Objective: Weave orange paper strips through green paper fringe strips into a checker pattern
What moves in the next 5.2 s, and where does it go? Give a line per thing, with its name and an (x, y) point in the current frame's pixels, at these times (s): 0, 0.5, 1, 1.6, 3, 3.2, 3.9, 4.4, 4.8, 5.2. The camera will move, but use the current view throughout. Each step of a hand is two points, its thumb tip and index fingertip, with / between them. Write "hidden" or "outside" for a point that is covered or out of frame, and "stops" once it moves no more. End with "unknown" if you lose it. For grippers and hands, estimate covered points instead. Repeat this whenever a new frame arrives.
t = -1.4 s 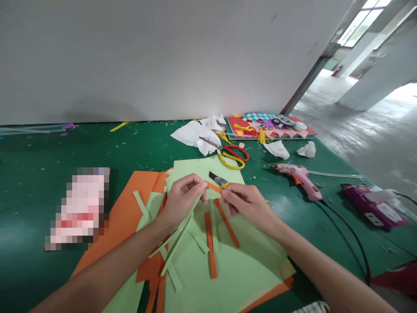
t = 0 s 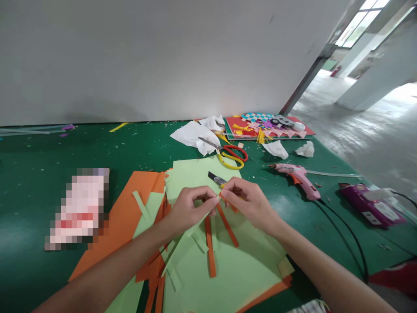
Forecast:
folded orange paper strip: (225, 202) (230, 196) (223, 199) (224, 199) (224, 189) (224, 189) (233, 182) (237, 178) (237, 178) (232, 186)
folded green paper strip: (190, 228) (206, 210) (202, 219) (202, 215) (205, 210) (204, 209) (214, 197) (217, 195) (218, 195) (213, 200)
left hand: (219, 199)/(216, 210) (216, 190)/(219, 210) stops
right hand: (223, 191)/(226, 199) (228, 185)/(230, 192) (222, 191)/(222, 198) (223, 190)/(223, 196) (227, 186)/(227, 193) (226, 186)/(227, 193) (236, 179)/(235, 186) (241, 175)/(239, 182) (241, 175)/(239, 181) (235, 179)/(235, 186)

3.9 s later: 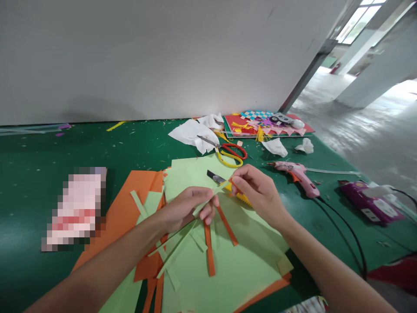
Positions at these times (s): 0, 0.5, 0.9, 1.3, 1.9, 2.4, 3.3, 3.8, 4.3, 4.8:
folded orange paper strip: (231, 181) (236, 177) (236, 177) (230, 185) (222, 188) (220, 195) (218, 195) (217, 194) (220, 196) (217, 201)
folded green paper strip: (212, 196) (216, 194) (216, 194) (211, 199) (205, 213) (201, 220) (201, 222) (200, 222) (202, 225) (208, 222)
right hand: (234, 177)/(234, 184) (239, 174)/(238, 180) (239, 173)/(237, 179) (233, 177)/(233, 185) (225, 187)/(225, 193) (221, 190)/(221, 196) (218, 193)/(219, 197) (219, 193)/(219, 196) (220, 194)/(222, 201) (217, 202)/(221, 210)

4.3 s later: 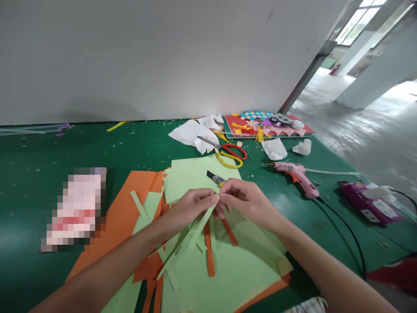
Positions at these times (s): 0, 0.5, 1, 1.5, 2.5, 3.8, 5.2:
folded orange paper strip: (220, 197) (217, 201) (217, 176) (214, 189) (215, 178) (230, 194) (231, 187)
folded green paper strip: (201, 225) (208, 223) (193, 209) (204, 218) (200, 200) (209, 213) (207, 209)
folded green paper strip: (173, 251) (173, 251) (173, 251) (173, 251) (173, 251) (247, 158) (264, 178)
left hand: (220, 194)/(223, 212) (217, 194)/(212, 207) (194, 176)/(192, 189) (205, 186)/(202, 196) (198, 174)/(195, 189) (212, 190)/(210, 201) (207, 187)/(206, 197)
right hand: (220, 195)/(222, 202) (217, 202)/(221, 211) (238, 174)/(233, 190) (224, 269)/(201, 275) (203, 242)/(200, 239) (260, 166)/(260, 168) (274, 183)/(271, 187)

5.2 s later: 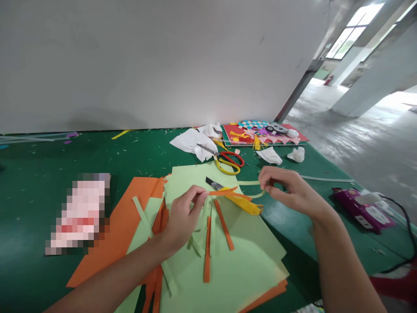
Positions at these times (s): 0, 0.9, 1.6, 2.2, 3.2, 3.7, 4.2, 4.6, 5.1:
folded orange paper strip: (228, 193) (232, 201) (240, 217) (236, 213) (233, 213) (234, 211) (239, 216) (237, 214) (231, 207)
folded green paper strip: (205, 214) (204, 217) (205, 230) (199, 232) (203, 234) (203, 229) stops
folded green paper strip: (258, 184) (253, 197) (221, 225) (246, 198) (257, 221) (253, 217) (250, 231) (262, 237) (238, 228)
left hand: (206, 192)/(205, 202) (208, 195)/(207, 204) (215, 204)/(213, 212) (214, 205)/(211, 214) (214, 205)/(212, 215) (212, 204)/(211, 213) (213, 204)/(211, 213) (210, 200)/(209, 208) (213, 202)/(211, 211)
right hand: (269, 189)/(265, 193) (260, 190)/(259, 193) (237, 205)/(233, 209) (255, 190)/(251, 194) (254, 201)/(253, 203) (256, 198)/(253, 200) (246, 209)/(247, 212) (250, 211)/(251, 214) (241, 203)/(237, 208)

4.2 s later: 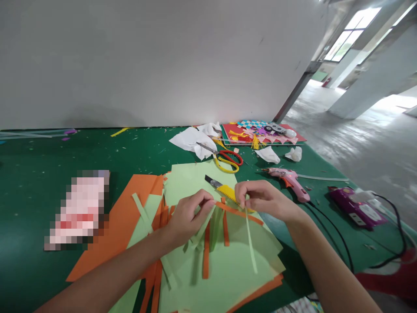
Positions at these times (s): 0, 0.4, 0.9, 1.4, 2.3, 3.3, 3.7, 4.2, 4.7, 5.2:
folded orange paper strip: (237, 212) (235, 210) (229, 203) (234, 207) (218, 199) (225, 188) (225, 189) (226, 192) (226, 193) (228, 196)
folded green paper strip: (203, 227) (201, 223) (201, 224) (200, 226) (206, 222) (203, 214) (204, 216) (203, 221) (207, 225) (206, 225)
folded green paper strip: (248, 226) (259, 231) (236, 223) (226, 221) (214, 215) (216, 201) (213, 211) (210, 212) (212, 217) (212, 218)
left hand: (212, 201)/(210, 209) (209, 196)/(208, 205) (212, 199)/(210, 207) (211, 199)/(210, 207) (209, 197)/(206, 206) (197, 190)/(199, 197) (198, 192)/(200, 199) (201, 193)/(201, 203) (202, 195)/(201, 207) (207, 199)/(207, 208)
right hand: (244, 205)/(245, 208) (248, 207)/(249, 210) (239, 200)/(235, 204) (238, 199)/(235, 204) (220, 196)/(218, 188) (211, 201)/(212, 207) (208, 206)/(219, 215) (205, 211)/(218, 218) (204, 209)/(228, 216) (204, 211)/(221, 222)

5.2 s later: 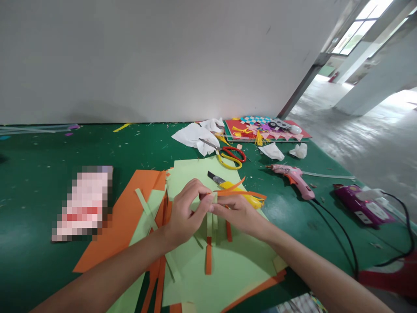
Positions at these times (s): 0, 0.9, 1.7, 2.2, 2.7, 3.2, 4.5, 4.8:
folded orange paper strip: (232, 192) (230, 188) (207, 161) (222, 177) (232, 189) (232, 188) (219, 183) (222, 180)
folded green paper strip: (209, 220) (207, 220) (194, 193) (204, 204) (206, 208) (205, 206) (203, 200) (202, 201)
folded green paper strip: (215, 214) (212, 213) (200, 194) (208, 202) (211, 208) (210, 205) (208, 200) (207, 201)
folded green paper strip: (218, 239) (218, 239) (214, 232) (244, 198) (262, 183) (254, 184) (231, 185) (236, 182)
left hand: (210, 194)/(210, 204) (206, 190)/(205, 199) (192, 169)/(193, 180) (203, 182)/(204, 190) (206, 192)/(209, 196) (206, 189)/(207, 195) (200, 180)/(202, 187) (199, 179)/(200, 186)
right hand: (207, 206)/(224, 217) (206, 214)/(226, 222) (218, 235)/(209, 234) (239, 195)/(236, 199) (253, 167)/(250, 169) (249, 171)/(243, 175) (227, 186)/(230, 202) (232, 184)/(231, 200)

